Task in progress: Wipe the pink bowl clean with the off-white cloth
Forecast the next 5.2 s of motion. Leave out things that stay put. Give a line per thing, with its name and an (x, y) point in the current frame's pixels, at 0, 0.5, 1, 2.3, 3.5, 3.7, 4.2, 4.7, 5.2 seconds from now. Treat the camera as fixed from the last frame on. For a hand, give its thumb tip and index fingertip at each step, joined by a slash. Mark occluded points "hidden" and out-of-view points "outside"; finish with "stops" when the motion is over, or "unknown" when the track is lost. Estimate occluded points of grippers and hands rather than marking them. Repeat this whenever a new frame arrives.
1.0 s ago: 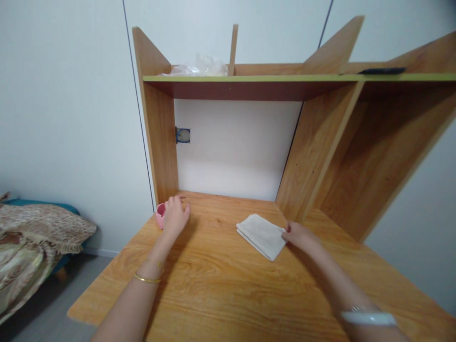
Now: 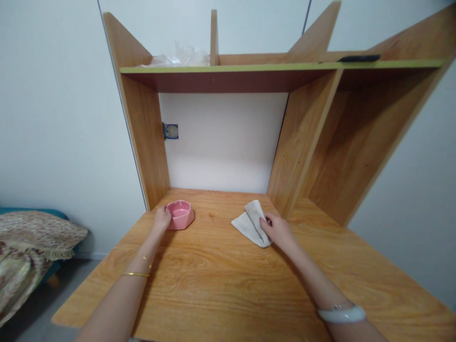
pink bowl: (186, 220) (211, 229) hidden (221, 238) (223, 218) (222, 222) (229, 210) (225, 216) (224, 217)
off-white cloth: (253, 224) (250, 220) (234, 229) (240, 236) (240, 234) (239, 235) (241, 232) (240, 238) (239, 240)
right hand: (261, 220)/(260, 224) (256, 217)/(254, 221) (222, 232)/(224, 233) (236, 225)/(238, 219) (238, 218)/(249, 199) (240, 219)/(249, 199) (239, 214)/(248, 205) (233, 219)/(244, 205) (235, 220)/(247, 200)

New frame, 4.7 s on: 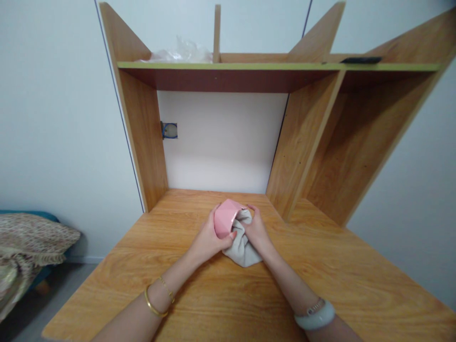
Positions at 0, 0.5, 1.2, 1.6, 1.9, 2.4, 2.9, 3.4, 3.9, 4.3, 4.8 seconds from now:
right hand: (234, 221)/(245, 207) (237, 221)/(248, 201) (239, 221)/(246, 201) (235, 221)/(244, 205) (234, 223)/(247, 205) (243, 223)/(248, 197) (240, 218)/(247, 200) (241, 223)/(250, 199) (244, 224)/(246, 197) (240, 218)/(251, 199) (235, 223)/(248, 203)

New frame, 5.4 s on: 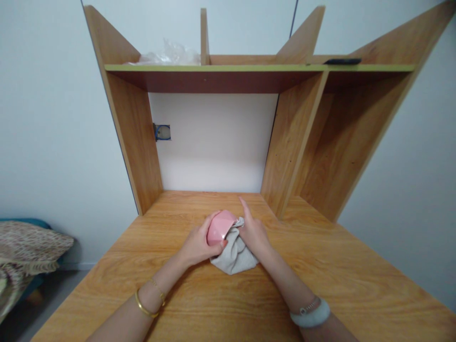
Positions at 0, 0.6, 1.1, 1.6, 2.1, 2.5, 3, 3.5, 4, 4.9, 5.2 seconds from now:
pink bowl: (220, 227) (215, 222) (218, 215) (215, 222) (216, 228) (218, 228) (220, 219) stops
left hand: (224, 243)/(220, 212) (220, 230)/(208, 205) (221, 230)/(210, 205) (221, 238)/(210, 205) (223, 243)/(214, 215) (225, 244)/(216, 215) (223, 233)/(207, 204) (226, 238)/(217, 212) (224, 239)/(217, 215) (230, 238)/(211, 205) (229, 239)/(213, 205)
right hand: (236, 223)/(240, 199) (235, 221)/(238, 201) (230, 219)/(234, 210) (230, 224)/(237, 206) (235, 225)/(239, 200) (231, 226)/(242, 204) (234, 220)/(240, 206) (224, 223)/(226, 215) (231, 223)/(242, 202) (226, 222)/(229, 214) unknown

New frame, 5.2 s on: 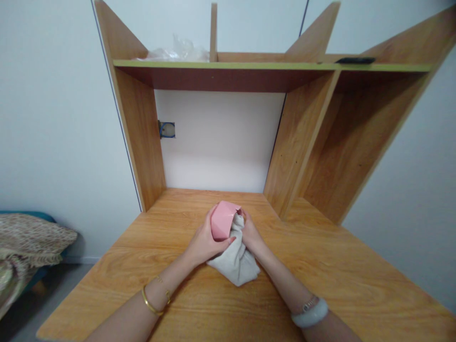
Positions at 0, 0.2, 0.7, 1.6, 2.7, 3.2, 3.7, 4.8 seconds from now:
pink bowl: (224, 219) (226, 223) (217, 226) (225, 218) (228, 213) (226, 218) (227, 225) (219, 217)
left hand: (233, 239)/(217, 204) (233, 244)/(221, 208) (223, 236)/(220, 214) (230, 237)/(219, 208) (231, 237)/(215, 203) (230, 235)/(220, 206) (230, 240)/(223, 211) (225, 230)/(211, 205)

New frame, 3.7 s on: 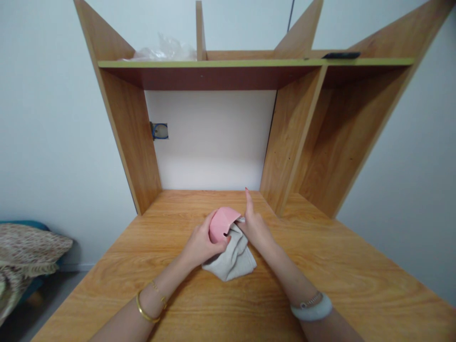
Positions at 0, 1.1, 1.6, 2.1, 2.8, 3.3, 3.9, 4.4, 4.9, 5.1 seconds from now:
pink bowl: (222, 224) (215, 216) (219, 217) (221, 221) (224, 221) (220, 222) (214, 217) (213, 216) (221, 222) (221, 223)
left hand: (226, 239)/(218, 211) (221, 229)/(206, 205) (224, 232)/(212, 204) (225, 239)/(214, 206) (231, 244)/(220, 212) (227, 240)/(216, 211) (225, 232)/(212, 209) (223, 231)/(207, 207) (229, 243)/(220, 212) (229, 243)/(221, 210)
right hand: (236, 220)/(246, 194) (224, 220)/(232, 239) unknown

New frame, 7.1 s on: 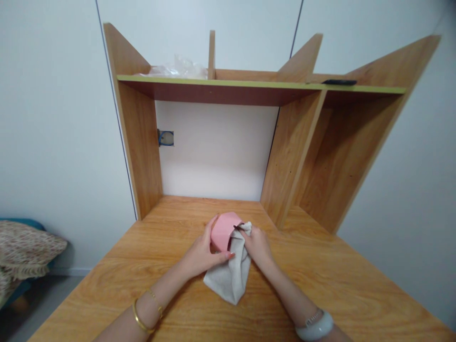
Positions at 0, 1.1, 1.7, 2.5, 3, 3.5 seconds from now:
left hand: (232, 257)/(216, 215) (230, 255)/(223, 218) (225, 244)/(216, 218) (227, 254)/(219, 217) (229, 259)/(224, 222) (224, 247)/(217, 219)
right hand: (239, 229)/(239, 232) (240, 232)/(241, 228) (232, 229)/(244, 216) (237, 232)/(242, 237) (243, 232)/(240, 228) (236, 229)/(239, 227)

